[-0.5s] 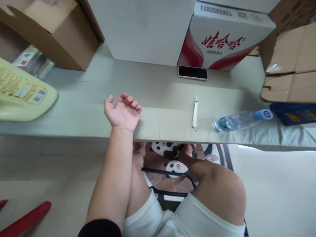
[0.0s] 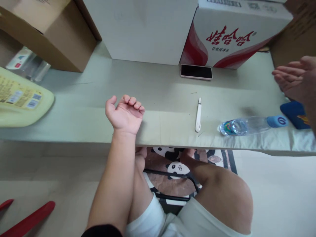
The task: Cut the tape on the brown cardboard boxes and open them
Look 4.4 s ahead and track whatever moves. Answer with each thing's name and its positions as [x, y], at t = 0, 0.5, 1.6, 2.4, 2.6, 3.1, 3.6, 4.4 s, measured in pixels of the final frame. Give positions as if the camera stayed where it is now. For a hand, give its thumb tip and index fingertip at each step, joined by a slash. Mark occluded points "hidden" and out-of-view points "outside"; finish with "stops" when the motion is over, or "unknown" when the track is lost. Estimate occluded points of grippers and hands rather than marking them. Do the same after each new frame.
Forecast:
brown cardboard box with clear tape: [52, 34] [52, 34] [133, 113] [179, 122] [180, 121] [185, 121] [189, 120] [173, 93]
left hand: [110, 91]/[124, 103] [89, 99]/[100, 111] [37, 122]/[44, 115] [157, 105]/[152, 97] [161, 106]/[158, 91] [159, 107]/[162, 102] [161, 116]/[164, 110] [132, 106]/[135, 97]
right hand: [303, 59]/[277, 62] [226, 57]/[222, 54] [156, 120]/[148, 128] [225, 138]/[231, 118] [235, 140]/[215, 125] [226, 141]/[222, 119] unknown

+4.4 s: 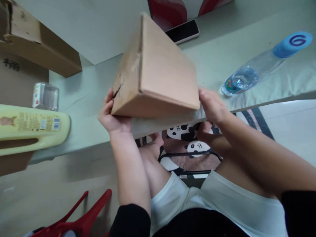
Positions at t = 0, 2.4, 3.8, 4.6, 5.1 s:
brown cardboard box with clear tape: [156, 72] [141, 89] [145, 88] [147, 81] [161, 81]
white utility knife: hidden [199, 120] [220, 90] [195, 87] [195, 87]
left hand: [114, 102]/[113, 93] [136, 92]/[138, 86] [134, 97]/[136, 91] [113, 95]/[125, 92] [114, 97]/[130, 95]
right hand: [199, 92]/[182, 92] [189, 126]/[178, 118] [202, 110]/[205, 80] [184, 109]/[183, 95] [184, 105]/[183, 81]

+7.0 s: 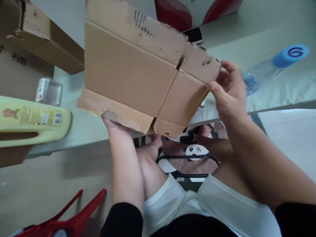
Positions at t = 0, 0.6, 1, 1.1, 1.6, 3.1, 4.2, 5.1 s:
brown cardboard box with clear tape: [146, 76] [207, 27] hidden hidden hidden hidden hidden hidden
brown cardboard box with torn flap edges: [49, 40] [49, 40] [49, 40] [49, 40] [49, 40] [63, 48] [157, 99] [158, 108]
left hand: [98, 98]/[112, 83] [92, 106]/[102, 102] [94, 106]/[102, 102] [95, 104]/[104, 101] [94, 98]/[105, 96] [75, 122]/[69, 122] [91, 94]/[114, 78] [123, 97]/[130, 90]

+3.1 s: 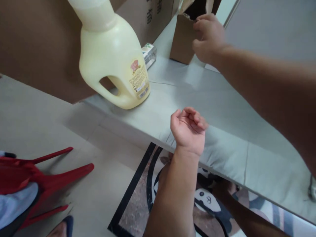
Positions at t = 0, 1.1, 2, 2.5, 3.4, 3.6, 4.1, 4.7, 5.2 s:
brown cardboard box with torn flap edges: [190, 32] [294, 155] [269, 160] [256, 120] [275, 151] [253, 151] [254, 150] [281, 164] [286, 165]
white utility knife: [313, 188] [313, 188] [313, 188] [313, 188] [313, 188] [313, 188] outside hidden outside
left hand: [180, 110]/[192, 114] outside [304, 146]/[310, 140] [263, 119]/[254, 116] outside/[294, 124] outside/[300, 130] outside/[300, 125] outside outside
right hand: [199, 42]/[193, 32] outside outside outside outside outside outside/[314, 174] outside outside

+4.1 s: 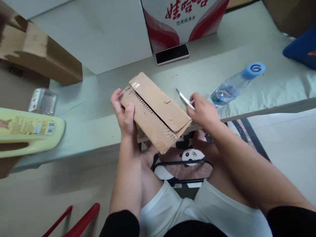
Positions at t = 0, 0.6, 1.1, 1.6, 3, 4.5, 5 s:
white utility knife: [187, 101] [152, 93] [147, 101] [149, 102] [150, 103] [150, 105] [157, 87]
left hand: [132, 105]/[121, 92] [137, 105]/[131, 93] [135, 105]/[137, 94] [136, 106]/[141, 97] [136, 105]/[141, 98] [125, 103]/[127, 95] [126, 103]/[126, 100]
right hand: [189, 106]/[189, 101] [165, 105]/[154, 82] [166, 103]/[157, 98] [166, 107]/[158, 100] [164, 109]/[162, 104] [171, 108]/[159, 105] [185, 96]/[169, 90]

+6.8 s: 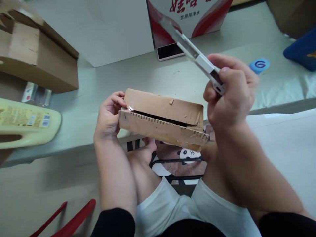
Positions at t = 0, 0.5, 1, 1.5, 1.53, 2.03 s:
brown cardboard box with torn flap edges: [164, 120] [161, 125] stops
white utility knife: [197, 57] [186, 82] [186, 83] stops
left hand: [133, 114]/[119, 108] [136, 119]/[126, 107] [123, 109]/[118, 103] [119, 102]/[115, 98] [119, 102]/[115, 97] [118, 101]/[107, 90]
right hand: [217, 73]/[201, 64] [199, 88]/[188, 79] [197, 86]/[189, 81] [196, 89]/[186, 82] [195, 89]/[186, 83] [196, 89]/[188, 84]

